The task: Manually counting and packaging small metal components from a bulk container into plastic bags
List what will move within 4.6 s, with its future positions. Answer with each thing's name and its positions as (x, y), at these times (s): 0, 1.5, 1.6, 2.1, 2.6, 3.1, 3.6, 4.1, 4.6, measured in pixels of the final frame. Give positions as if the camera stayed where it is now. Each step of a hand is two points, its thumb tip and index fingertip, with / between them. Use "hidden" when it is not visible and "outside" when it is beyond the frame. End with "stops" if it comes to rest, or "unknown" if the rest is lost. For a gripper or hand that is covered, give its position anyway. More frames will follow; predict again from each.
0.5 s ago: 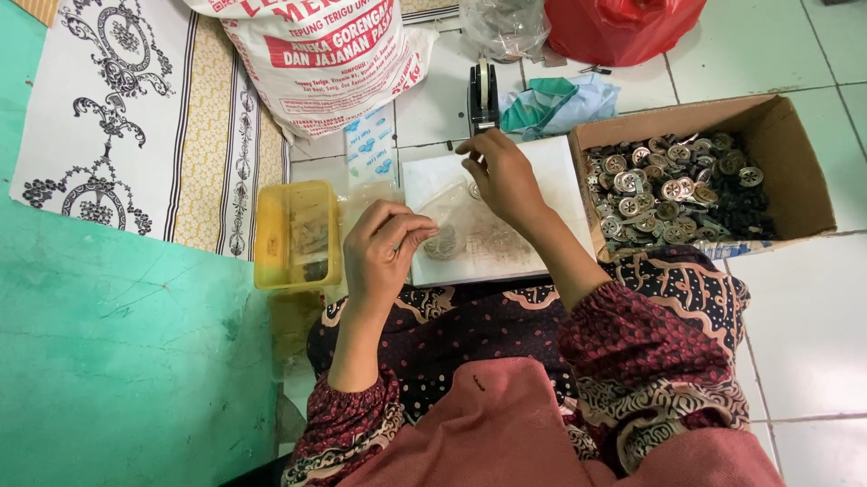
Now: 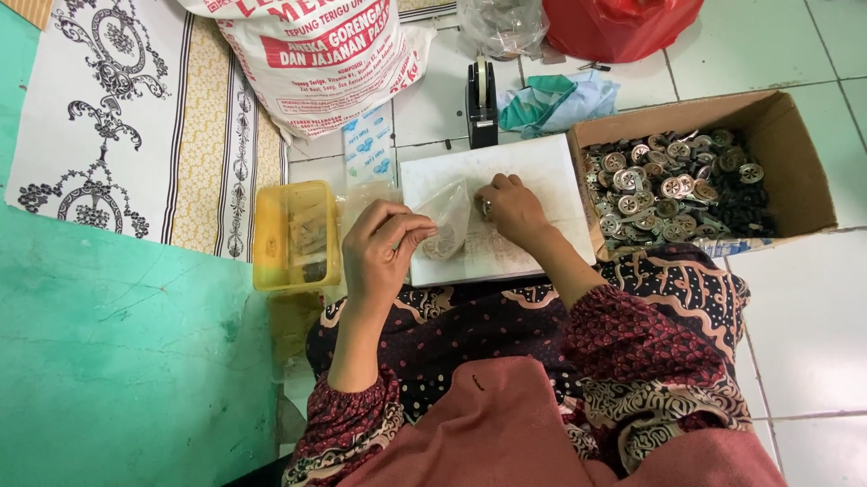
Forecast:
clear plastic bag of round metal parts: (444, 223) (490, 225) (494, 222) (507, 221) (496, 218) (487, 204) (495, 215) (499, 218) (498, 225)
left hand: (434, 218)/(433, 221) (455, 254)/(432, 217) (442, 242)/(413, 209) (466, 252)/(458, 226) (487, 265)/(476, 242) (519, 253)/(507, 223) (517, 252)/(518, 225) (486, 206)/(496, 189) (468, 202)/(471, 203)
right hand: (490, 218)/(484, 197) (507, 168)/(507, 162) (530, 164)/(531, 158) (554, 173)/(551, 167) (504, 143)/(499, 138) (503, 206)/(493, 177) (479, 207)/(463, 187) (486, 151)/(502, 148) (499, 194)/(497, 191)

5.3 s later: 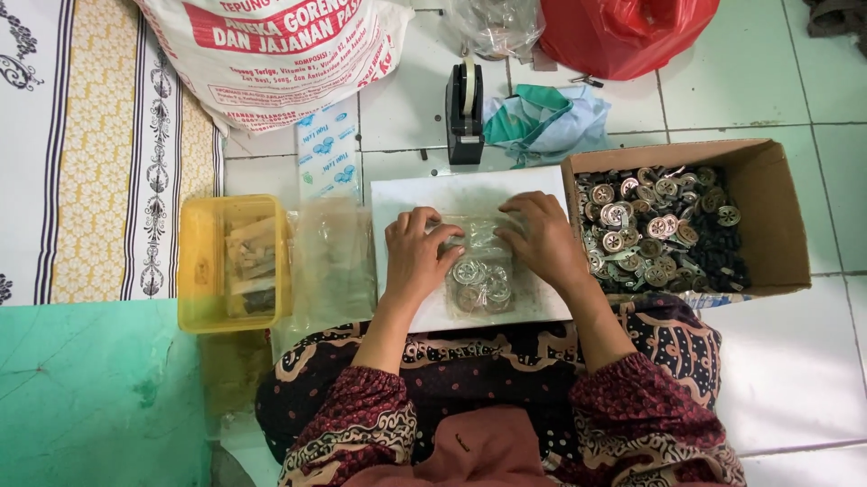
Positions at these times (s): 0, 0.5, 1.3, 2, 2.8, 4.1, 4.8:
clear plastic bag of round metal parts: (481, 268) (481, 275) (483, 287) (484, 287) stops
left hand: (460, 250)/(456, 236) (459, 253)/(453, 229) (468, 262)/(464, 253) (455, 265)/(464, 263) (478, 306)/(482, 285) (463, 295)/(477, 280) (460, 298)/(478, 280)
right hand: (499, 232)/(501, 210) (499, 238)/(495, 236) (496, 278)/(496, 264) (504, 256)/(501, 263) (524, 192)/(521, 174) (473, 146)/(494, 149) (475, 153)/(481, 164)

